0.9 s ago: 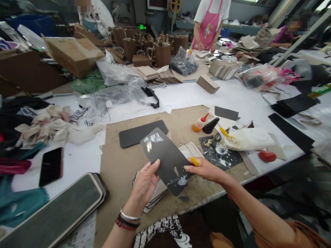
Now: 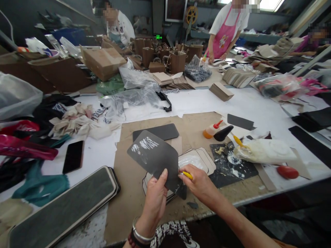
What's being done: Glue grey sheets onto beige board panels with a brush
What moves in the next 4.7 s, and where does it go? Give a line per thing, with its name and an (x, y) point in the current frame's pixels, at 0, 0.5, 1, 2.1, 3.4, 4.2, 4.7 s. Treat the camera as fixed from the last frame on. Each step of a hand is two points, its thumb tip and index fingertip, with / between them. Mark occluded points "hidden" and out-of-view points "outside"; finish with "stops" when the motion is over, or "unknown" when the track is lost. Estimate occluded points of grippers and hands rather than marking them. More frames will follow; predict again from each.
grey sheet with handwriting: (157, 158) (158, 161) (157, 160) (157, 160) (164, 162) (174, 177) (178, 175)
yellow-handled glue brush: (187, 176) (189, 177) (190, 174) (192, 173) (208, 172) (217, 166) (206, 159)
left hand: (168, 169)/(170, 166) (169, 171)/(170, 167) (169, 170)/(171, 168) (168, 170)/(169, 166) (151, 169)/(148, 168) (136, 176)/(147, 175) (154, 172)/(151, 177)
right hand: (181, 175)/(179, 174) (183, 175)/(179, 177) (181, 174)/(181, 179) (182, 171)/(181, 177) (197, 170)/(201, 176) (205, 165)/(199, 165) (200, 160)/(202, 162)

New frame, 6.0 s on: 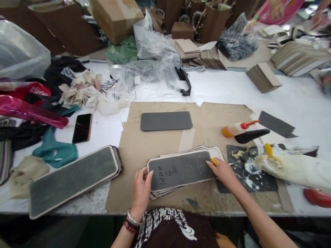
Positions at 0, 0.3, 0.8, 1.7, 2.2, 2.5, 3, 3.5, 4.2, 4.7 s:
grey sheet with handwriting: (181, 170) (178, 170) (178, 171) (176, 170) stops
yellow-handled glue brush: (214, 162) (212, 162) (212, 161) (217, 164) (199, 211) (203, 208) (223, 204) (234, 201) (233, 188) (215, 169)
beige board panel: (181, 172) (181, 172) (179, 178) (178, 176) (176, 173) (174, 173) stops
small grey scrap: (192, 203) (192, 203) (192, 203) (192, 203) (192, 203) (195, 201) (201, 197) (210, 185) (212, 177) (206, 170)
left hand: (151, 171)/(149, 169) (151, 171)/(147, 171) (151, 173)/(148, 174) (153, 176)/(148, 175) (152, 175)/(148, 174) (152, 176)/(147, 174) (197, 195)/(193, 186) (212, 184)/(208, 186) (216, 185)/(216, 189) (202, 174)/(207, 169)
right hand: (208, 162)/(211, 165) (207, 162)/(210, 164) (206, 161)/(209, 164) (212, 164)/(216, 165) (199, 212)/(196, 206) (203, 205)/(199, 205) (212, 201)/(212, 205) (222, 187)/(217, 192) (223, 176)/(222, 181) (213, 169)/(213, 169)

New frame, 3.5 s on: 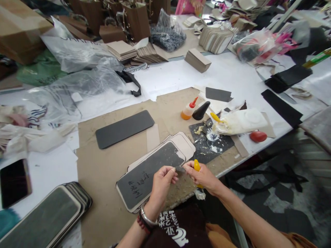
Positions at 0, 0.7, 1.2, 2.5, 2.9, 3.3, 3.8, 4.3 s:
yellow-handled glue brush: (198, 173) (197, 162) (183, 152) (189, 157) (188, 162) (188, 160) (185, 158) (185, 156)
small grey scrap: (180, 169) (183, 160) (178, 157) hidden hidden hidden hidden hidden
left hand: (177, 168)/(176, 172) (184, 166)/(185, 170) (173, 162)/(175, 156) (174, 165)/(179, 156) stops
right hand: (184, 167)/(186, 172) (187, 156)/(188, 160) (182, 153)/(182, 153) (186, 156)/(184, 155) (184, 161)/(182, 158) (184, 160)/(182, 158) (183, 157)/(183, 158) (183, 156)/(183, 156)

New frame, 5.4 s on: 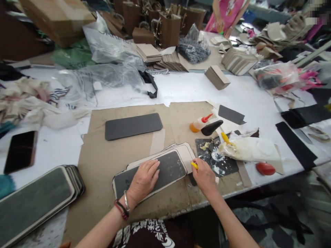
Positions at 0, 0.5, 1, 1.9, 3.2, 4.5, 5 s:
grey sheet with handwriting: (151, 175) (151, 176) (151, 177) (148, 179) stops
yellow-handled glue brush: (195, 165) (178, 157) (190, 157) (190, 163) (187, 162) (185, 159) (184, 158)
beige board panel: (151, 176) (151, 176) (151, 176) (145, 182) stops
left hand: (157, 172)/(161, 163) (150, 180)/(148, 164) (126, 183)/(121, 169) (110, 192)/(114, 193) (113, 193)/(115, 189) stops
right hand: (194, 163)/(191, 163) (179, 153)/(179, 148) (190, 156)/(187, 154) (181, 164)/(185, 167) (180, 164)/(182, 167) (177, 161)/(183, 165) (177, 161)/(182, 165)

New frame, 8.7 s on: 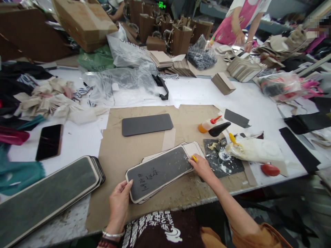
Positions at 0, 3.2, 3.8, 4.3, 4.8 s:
grey sheet with handwriting: (159, 173) (159, 174) (161, 173) (157, 174) (127, 178)
yellow-handled glue brush: (194, 159) (200, 167) (200, 165) (199, 165) hidden
beige board panel: (159, 174) (159, 175) (161, 175) (157, 176) (128, 179)
left hand: (134, 181)/(131, 180) (132, 185)/(131, 184) (131, 184)/(133, 183) (125, 185)/(127, 182) (72, 202)/(80, 194)

